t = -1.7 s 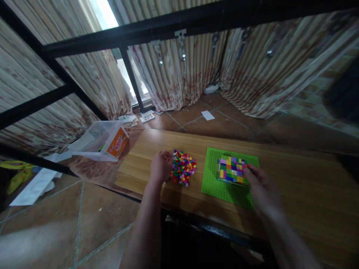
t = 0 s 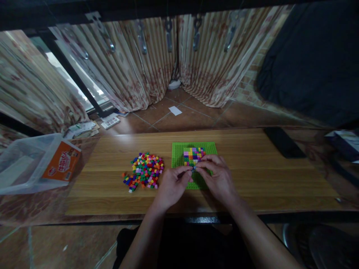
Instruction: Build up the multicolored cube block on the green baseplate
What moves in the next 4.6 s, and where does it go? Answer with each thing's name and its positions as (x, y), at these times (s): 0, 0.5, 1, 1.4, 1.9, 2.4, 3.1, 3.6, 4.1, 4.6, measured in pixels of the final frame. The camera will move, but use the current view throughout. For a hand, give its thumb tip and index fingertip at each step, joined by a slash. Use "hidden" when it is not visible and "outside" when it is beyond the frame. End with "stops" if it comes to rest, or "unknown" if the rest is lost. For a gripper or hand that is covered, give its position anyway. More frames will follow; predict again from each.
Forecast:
left hand: (191, 172)/(195, 170) (196, 178)/(200, 171) (197, 179)/(198, 169) (197, 180)/(197, 169) (191, 180)/(195, 175) (135, 168)/(139, 167) (139, 167)/(141, 166) (188, 175)/(187, 172) (184, 169)/(183, 166) (184, 169)/(185, 165)
right hand: (197, 167)/(194, 168) (199, 166)/(197, 168) (200, 163)/(207, 157) stops

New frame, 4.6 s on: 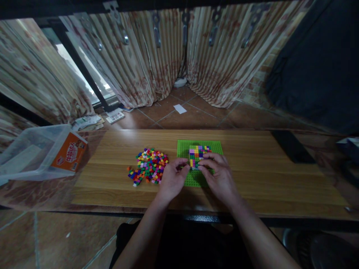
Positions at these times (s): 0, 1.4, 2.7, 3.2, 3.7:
left hand: (189, 166)/(190, 162) (193, 164)/(192, 160) (194, 163)/(190, 155) (191, 160)/(190, 152) (199, 158)/(192, 146)
right hand: (200, 166)/(197, 166) (201, 162)/(200, 161) (218, 148)/(214, 143) (226, 142)/(215, 145) (213, 148)/(208, 145)

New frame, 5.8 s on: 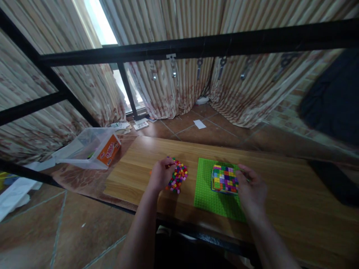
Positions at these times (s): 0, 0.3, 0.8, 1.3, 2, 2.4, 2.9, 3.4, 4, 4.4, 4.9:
small red brick: hidden (195, 166) (219, 175) (218, 164) (215, 166) stops
left hand: (175, 166)/(177, 168) (197, 166)/(196, 164) (221, 175)/(218, 168) (205, 171)/(207, 166) (214, 178)/(220, 167) (214, 179)/(220, 167) (186, 168)/(192, 166) (162, 173)/(167, 170) (169, 173)/(172, 172) (183, 164)/(184, 166) (214, 172)/(215, 172)
right hand: (238, 171)/(236, 167) (223, 171)/(218, 166) (219, 177)/(216, 176) (220, 163)/(219, 163) (215, 166)/(213, 166) (215, 167)/(213, 167) (220, 166)/(220, 163) (229, 164)/(226, 164) (229, 164)/(225, 164) (226, 164)/(223, 163) (214, 176)/(210, 171)

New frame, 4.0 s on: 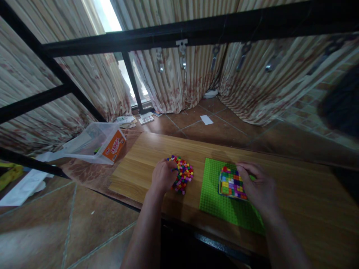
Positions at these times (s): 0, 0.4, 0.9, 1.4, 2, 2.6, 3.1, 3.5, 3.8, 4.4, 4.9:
left hand: (174, 172)/(177, 171) (189, 165)/(190, 167) (224, 177)/(224, 177) (226, 176)/(225, 176) (167, 161)/(169, 163) (171, 169)/(176, 167) (170, 166)/(174, 163) (172, 165)/(176, 162) (157, 160)/(160, 157) (142, 155)/(144, 153) (144, 154)/(145, 153)
right hand: (240, 168)/(235, 167) (238, 168)/(234, 166) (223, 181)/(219, 175) (228, 180)/(225, 173) (198, 173)/(194, 174) (191, 170)/(191, 171) (195, 169)/(192, 169) (195, 170)/(191, 166) (197, 171)/(192, 169) (173, 173)/(170, 170) (170, 172)/(171, 173)

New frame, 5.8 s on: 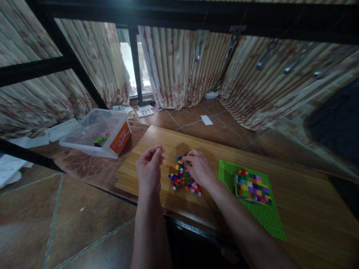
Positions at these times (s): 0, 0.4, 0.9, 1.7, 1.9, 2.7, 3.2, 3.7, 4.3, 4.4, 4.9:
left hand: (164, 149)/(163, 148) (166, 149)/(164, 148) (169, 149)/(166, 148) (242, 181)/(242, 167) (243, 183)/(245, 168) (243, 184)/(241, 169) (225, 169)/(226, 163) (179, 157)/(181, 156) (180, 157)/(181, 159) (180, 157)/(181, 159) (240, 168)/(231, 168)
right hand: (185, 163)/(180, 163) (188, 169)/(185, 170) (184, 171)/(183, 171) (246, 169)/(240, 167) (247, 167)/(240, 168) (246, 168)/(238, 168) (255, 170)/(247, 168) (256, 171)/(249, 169) (255, 171)/(248, 169) (255, 171)/(248, 169) (266, 173)/(260, 170)

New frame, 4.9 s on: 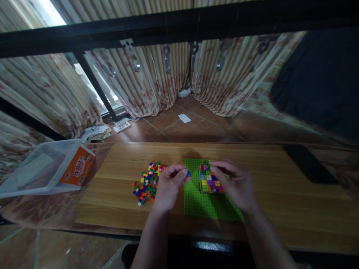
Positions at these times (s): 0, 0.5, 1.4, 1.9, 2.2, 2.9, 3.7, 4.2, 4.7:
small blue brick: (188, 174) (203, 178) (207, 166) (207, 166) (207, 166) (209, 169) stops
left hand: (188, 170)/(185, 171) (205, 172)/(202, 172) (200, 172)/(199, 163) (201, 174)/(200, 164) (202, 176)/(201, 164) (139, 165)/(140, 161) (135, 199)/(137, 197) (138, 195)/(140, 192) (138, 193)/(141, 189)
right hand: (212, 168)/(208, 166) (205, 178)/(200, 179) (209, 164)/(207, 166) (209, 164)/(205, 168) (209, 164)/(205, 167) (223, 161)/(217, 162) (221, 165)/(217, 164) stops

